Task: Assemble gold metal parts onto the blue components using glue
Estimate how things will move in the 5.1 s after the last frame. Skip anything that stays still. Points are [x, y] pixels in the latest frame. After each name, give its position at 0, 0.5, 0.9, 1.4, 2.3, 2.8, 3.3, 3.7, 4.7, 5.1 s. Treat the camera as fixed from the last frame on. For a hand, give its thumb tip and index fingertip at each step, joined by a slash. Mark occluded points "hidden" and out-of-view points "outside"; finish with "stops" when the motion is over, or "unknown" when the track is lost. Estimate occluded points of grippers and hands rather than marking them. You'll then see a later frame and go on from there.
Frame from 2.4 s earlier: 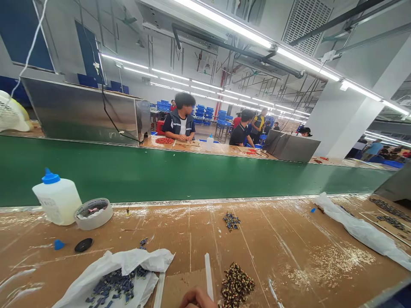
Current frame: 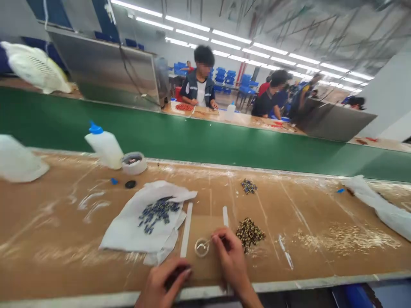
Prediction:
thin glue applicator stick: [209, 240] [211, 248] [208, 250] [217, 250] [208, 272] [207, 272] [211, 253] hidden hidden hidden
small blue component: hidden hidden hidden [199, 278] [201, 277] [201, 277] [199, 278] [199, 277] [193, 213] [191, 184]
right hand: [215, 238]/[212, 244] [218, 243]/[217, 247] [212, 250]/[209, 254] [226, 247]/[224, 248] [216, 269]/[213, 269] [215, 269]/[212, 269] [217, 255]/[212, 251] [253, 263]/[250, 257] unknown

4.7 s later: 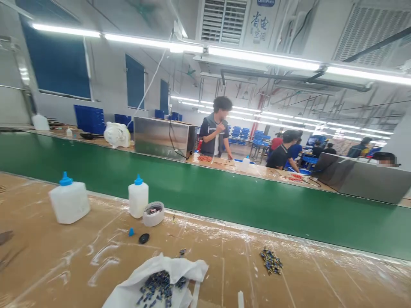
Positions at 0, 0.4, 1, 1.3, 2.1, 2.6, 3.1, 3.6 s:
small blue component: [209, 288] [210, 247] [239, 221] [238, 221] [235, 228] [234, 231] [233, 223] [233, 221]
small gold metal part: hidden [261, 248] [246, 220] [243, 221] [239, 228] [236, 230] [236, 222] [236, 220]

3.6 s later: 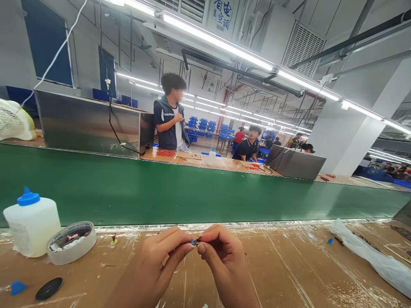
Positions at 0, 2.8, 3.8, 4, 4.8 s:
small gold metal part: [198, 240] [202, 233] [202, 241] [202, 240] [203, 246]
right hand: [200, 244]/[200, 246] [203, 238]/[200, 235] [206, 245]/[202, 244] [209, 245]/[204, 238] [204, 248]/[198, 245]

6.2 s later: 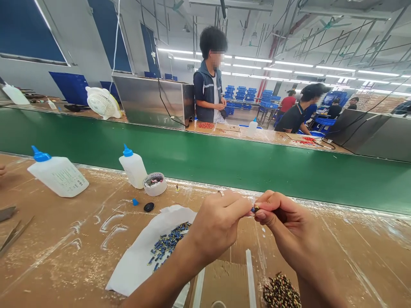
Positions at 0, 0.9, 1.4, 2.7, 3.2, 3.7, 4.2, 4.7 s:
small blue component: [253, 209] [243, 207] [245, 212] hidden hidden hidden hidden hidden
small gold metal part: [257, 208] [246, 207] [248, 211] hidden hidden hidden hidden hidden
left hand: [243, 207]/[246, 222] [238, 210]/[239, 217] [239, 210]/[239, 224] [159, 252]/[169, 252] [179, 280]/[180, 285] outside outside outside

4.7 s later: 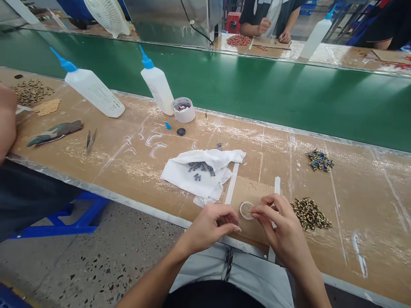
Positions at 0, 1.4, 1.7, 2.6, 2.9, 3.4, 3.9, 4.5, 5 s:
thin glue applicator stick: [250, 212] [249, 227] [248, 227] hidden hidden hidden hidden hidden hidden
small blue component: hidden [242, 227] [241, 227] [238, 222] [238, 226] [257, 237] [261, 245] [268, 254] [262, 255]
small gold metal part: hidden hidden hidden hidden hidden [272, 240] [265, 243] [272, 252] [265, 252]
left hand: [242, 230]/[236, 229] [243, 229]/[239, 233] [243, 229]/[240, 233] [237, 223]/[238, 225] [236, 226]/[238, 229] [255, 241]/[260, 239] [258, 244]/[262, 248] [258, 246]/[264, 261] [255, 249]/[254, 264]
right hand: [256, 211]/[250, 213] [257, 231]/[255, 228] [257, 231]/[255, 228] [298, 227]/[294, 216] [290, 219]/[287, 219] [272, 247]/[271, 240] [267, 250]/[265, 250] [272, 257]/[279, 271] [267, 256]/[275, 276]

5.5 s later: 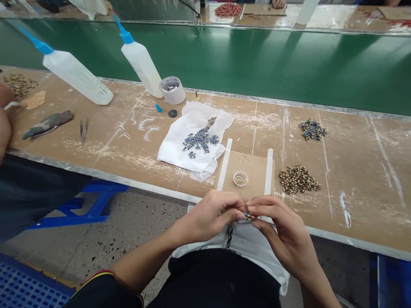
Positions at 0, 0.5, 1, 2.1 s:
small blue component: [247, 216] [255, 210] [257, 217] [319, 133]
small gold metal part: [251, 217] [260, 211] [259, 217] [323, 134]
left hand: [243, 214]/[243, 222] [253, 211]/[254, 215] [252, 213]/[248, 225] [187, 155]/[188, 155]
right hand: [255, 222]/[249, 214] [260, 213]/[262, 214] [258, 221]/[261, 228] [328, 129]/[328, 133]

